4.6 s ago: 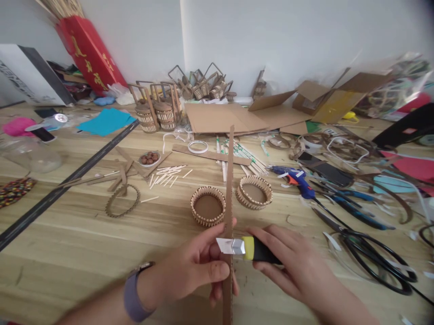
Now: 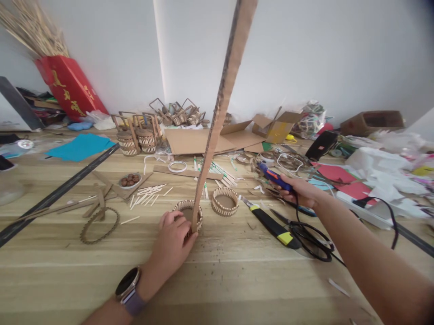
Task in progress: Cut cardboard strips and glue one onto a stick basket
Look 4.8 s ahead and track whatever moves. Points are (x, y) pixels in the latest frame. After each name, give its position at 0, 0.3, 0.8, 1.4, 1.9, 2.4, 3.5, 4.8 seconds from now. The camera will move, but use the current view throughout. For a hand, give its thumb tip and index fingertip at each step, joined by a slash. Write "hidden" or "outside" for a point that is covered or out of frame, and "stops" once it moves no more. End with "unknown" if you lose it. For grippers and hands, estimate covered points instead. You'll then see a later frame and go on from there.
long cardboard strip: (218, 117) (217, 116) (209, 116) (233, 123) (216, 128) (190, 134) (205, 141) (200, 143)
blue hot glue gun: (275, 178) (297, 161) (342, 145) (234, 211) (232, 217) (221, 228) (222, 229) (218, 229)
left hand: (195, 231)/(193, 234) (195, 231)/(193, 234) (196, 228)/(193, 233) (197, 224)/(196, 219) (181, 205)/(189, 205) (184, 220)/(185, 214) (182, 216)/(179, 215) (183, 216)/(177, 216)
right hand: (274, 176)/(271, 183) (302, 162)/(293, 170) (324, 158)/(329, 158) (225, 222)/(225, 219) (224, 226)/(227, 229) (216, 238)/(216, 237) (217, 241)/(218, 238) (213, 238)/(213, 237)

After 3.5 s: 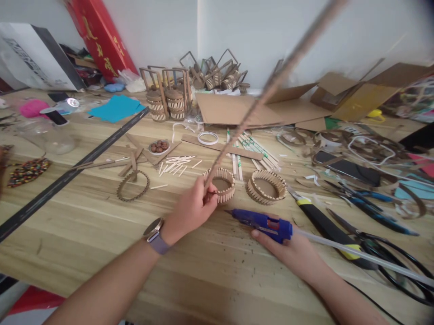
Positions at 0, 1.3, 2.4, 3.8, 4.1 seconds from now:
long cardboard strip: (261, 101) (253, 104) (258, 101) (260, 99) (260, 99)

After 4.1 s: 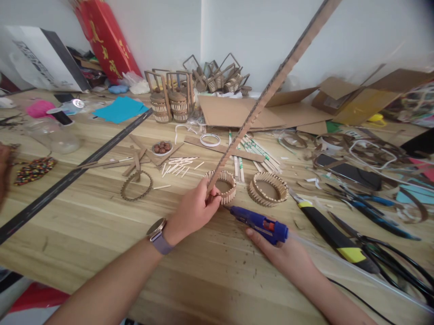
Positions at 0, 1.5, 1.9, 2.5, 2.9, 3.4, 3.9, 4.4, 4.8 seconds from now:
long cardboard strip: (263, 103) outside outside (371, 66) (198, 151) (202, 155) stops
blue hot glue gun: (262, 224) hidden hidden (270, 229) (265, 226) (269, 228) (286, 236) (284, 234) (282, 234)
round stick basket: (222, 187) (222, 187) (222, 187) (222, 187) (222, 187) (224, 187) (226, 197) stops
left hand: (217, 196)/(212, 196) (356, 283)/(337, 291) (346, 277)/(327, 283) (274, 185)/(262, 204) (187, 183)/(182, 197) (217, 200)/(219, 199) (228, 209)/(228, 211) (227, 212)/(230, 212) (229, 212)/(231, 214)

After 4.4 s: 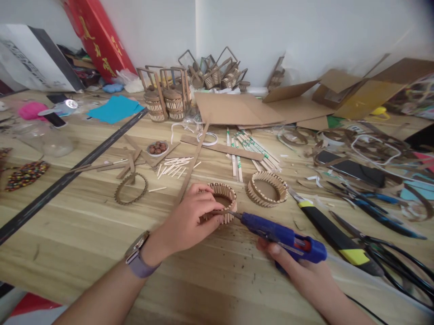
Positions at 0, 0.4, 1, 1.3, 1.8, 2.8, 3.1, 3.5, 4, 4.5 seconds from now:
right hand: (264, 238)/(262, 246) (262, 239)/(264, 247) (264, 238)/(263, 243) (265, 238)/(264, 240) (265, 238)/(263, 239) (260, 245)/(264, 252) (262, 244)/(272, 255) stops

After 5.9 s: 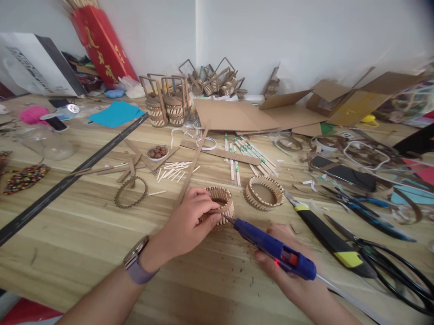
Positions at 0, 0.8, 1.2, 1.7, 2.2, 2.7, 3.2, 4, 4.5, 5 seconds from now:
blue hot glue gun: (275, 248) (274, 248) (276, 247) (273, 248) (273, 246) (274, 244) (271, 250) (274, 246) (293, 246) (278, 253)
left hand: (222, 214)/(223, 217) (220, 212)/(222, 215) (215, 206)/(215, 211) (216, 206)/(216, 213) (215, 207)/(216, 212) (214, 206)/(216, 211) (215, 207)/(216, 213) (214, 206)/(216, 210) (214, 205)/(211, 199) (179, 194)/(176, 203)
right hand: (255, 248)/(269, 261) (253, 247)/(270, 261) (259, 245)/(274, 261) (256, 247)/(271, 262) (255, 245)/(270, 260) (256, 243)/(270, 257) (253, 249)/(269, 263) (255, 245)/(272, 260) (301, 282)/(271, 256) unknown

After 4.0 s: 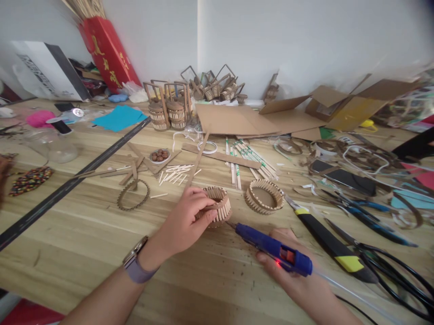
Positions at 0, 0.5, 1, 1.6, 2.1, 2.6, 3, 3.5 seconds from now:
long cardboard strip: (197, 164) (197, 164) (197, 163) (353, 112) (327, 161) (324, 172) (325, 168) (320, 123)
blue hot glue gun: (274, 249) (293, 249) (279, 257) (262, 265) stops
left hand: (215, 209)/(217, 213) (215, 208)/(212, 202) (180, 197)/(178, 206) (236, 230)/(230, 219) (222, 239)/(216, 227) (226, 237)/(219, 226) (227, 231)/(221, 226) (227, 227)/(223, 227)
right hand: (256, 248)/(273, 264) (301, 285)/(271, 260) unknown

